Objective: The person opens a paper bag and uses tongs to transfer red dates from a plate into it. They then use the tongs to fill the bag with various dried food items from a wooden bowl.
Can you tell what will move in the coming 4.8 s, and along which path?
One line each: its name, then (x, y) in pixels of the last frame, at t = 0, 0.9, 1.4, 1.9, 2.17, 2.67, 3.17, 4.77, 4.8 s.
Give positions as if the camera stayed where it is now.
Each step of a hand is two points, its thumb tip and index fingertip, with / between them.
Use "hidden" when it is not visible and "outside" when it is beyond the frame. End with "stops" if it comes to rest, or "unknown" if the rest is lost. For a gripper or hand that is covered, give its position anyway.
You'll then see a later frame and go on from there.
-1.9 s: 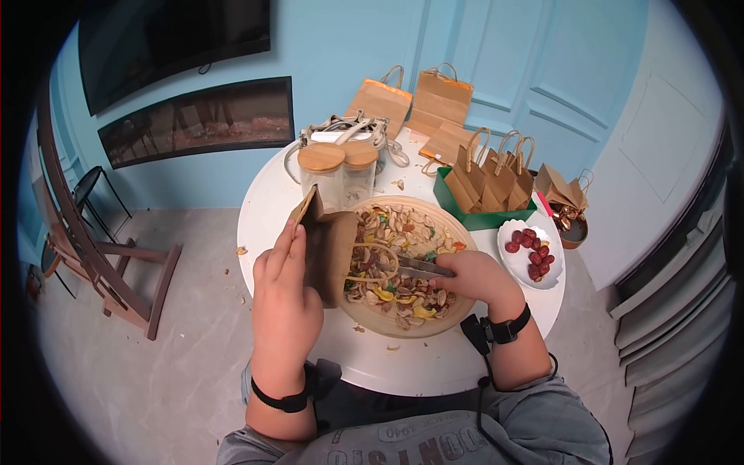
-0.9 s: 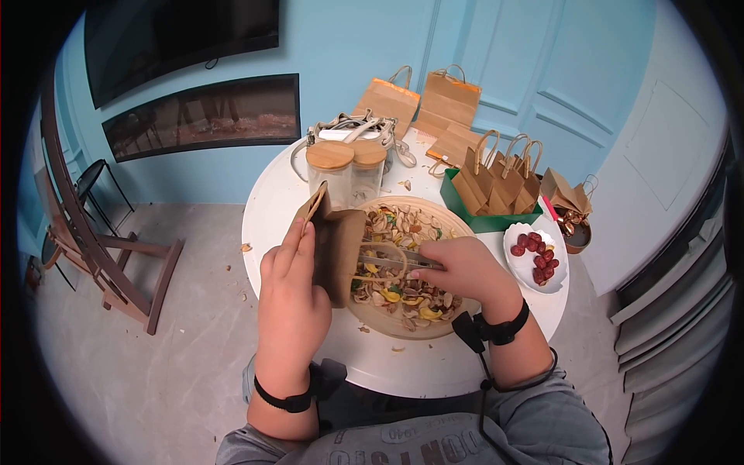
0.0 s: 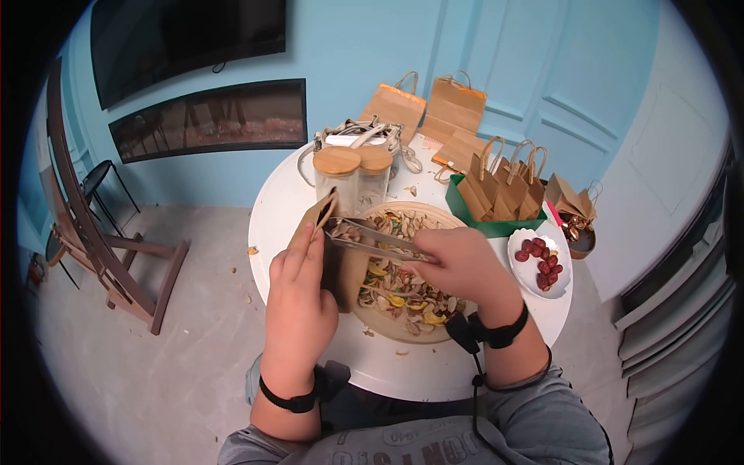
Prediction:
metal tongs: (381, 243) (443, 261) (436, 283) (432, 279) (430, 278) (432, 276) (431, 278) (424, 278) (424, 278)
left hand: (309, 292)/(320, 232) (317, 292)/(332, 232) (324, 288)/(339, 228) (321, 289)/(336, 230) stops
right hand: (404, 268)/(428, 253) (453, 280)/(466, 276) (451, 301)/(462, 289) (450, 295)/(465, 288) (450, 294)/(466, 288) (452, 292)/(466, 286) (451, 294)/(467, 288) (445, 296)/(460, 287) (445, 295)/(460, 287)

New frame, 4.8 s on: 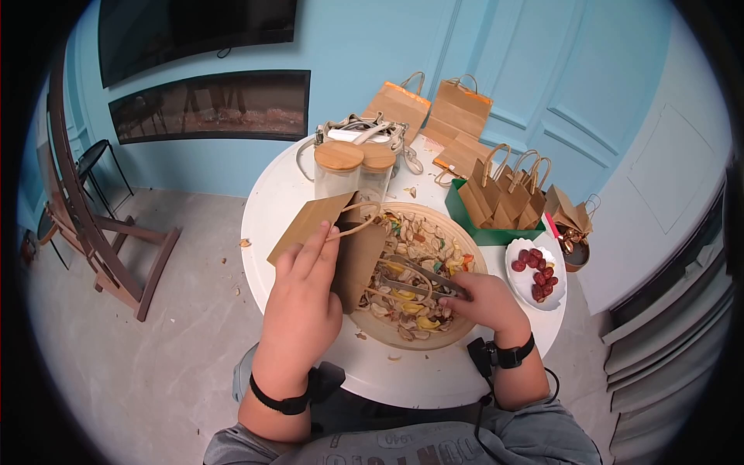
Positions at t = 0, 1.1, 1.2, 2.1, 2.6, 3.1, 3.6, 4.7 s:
metal tongs: (421, 282) (438, 272) (438, 271) (419, 292) (419, 292) (418, 291) (416, 293) (414, 296)
left hand: (316, 293)/(334, 233) (315, 294)/(335, 233) (315, 294)/(335, 232) (318, 295)/(340, 233) (316, 294)/(336, 232) (317, 294)/(338, 232) (320, 297)/(346, 239) (341, 299)/(363, 253)

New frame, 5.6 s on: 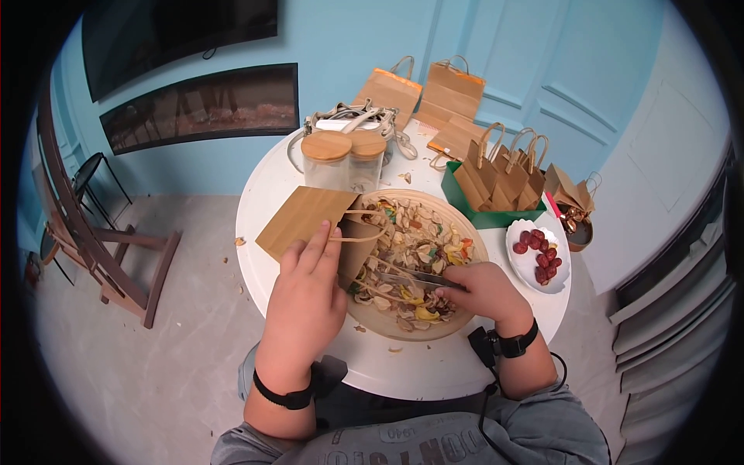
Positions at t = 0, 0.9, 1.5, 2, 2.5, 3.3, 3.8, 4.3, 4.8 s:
left hand: (327, 287)/(338, 232) (330, 285)/(338, 230) (330, 286)/(340, 231) (332, 289)/(339, 234) (333, 290)/(346, 236) (338, 293)/(350, 240) stops

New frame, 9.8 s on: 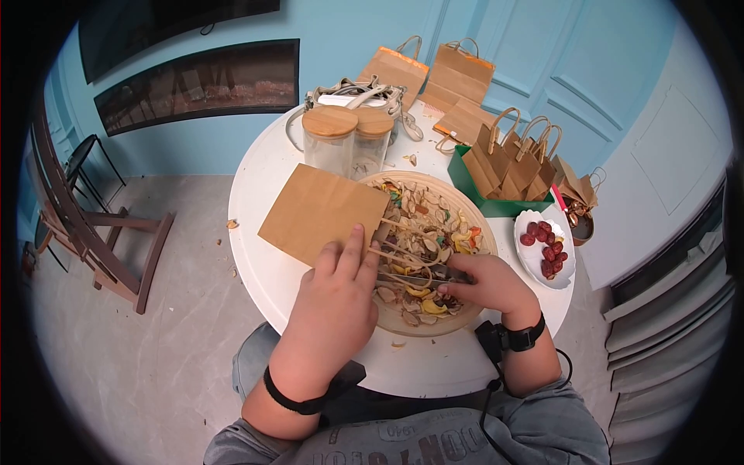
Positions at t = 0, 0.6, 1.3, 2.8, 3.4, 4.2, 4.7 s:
left hand: (359, 299)/(373, 245) (365, 301)/(378, 249) (367, 301)/(381, 248) (366, 303)/(380, 254) (367, 304)/(380, 256) (379, 312)/(397, 265) (373, 310)/(392, 265)

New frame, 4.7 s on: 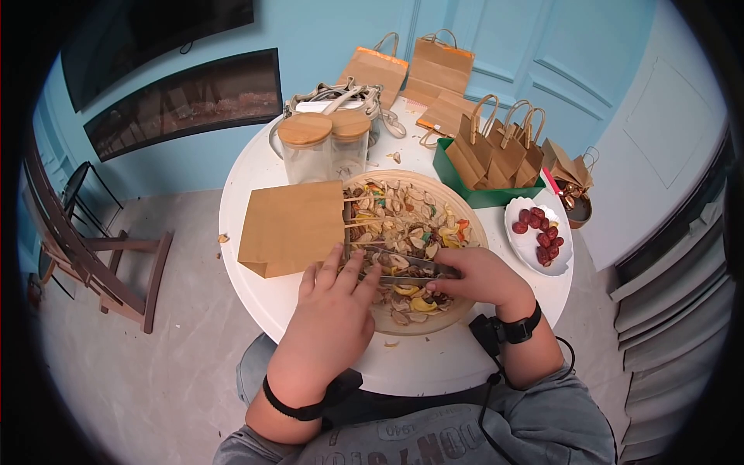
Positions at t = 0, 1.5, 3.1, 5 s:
left hand: (360, 312)/(375, 266) (356, 305)/(360, 256) (360, 310)/(363, 263) unknown

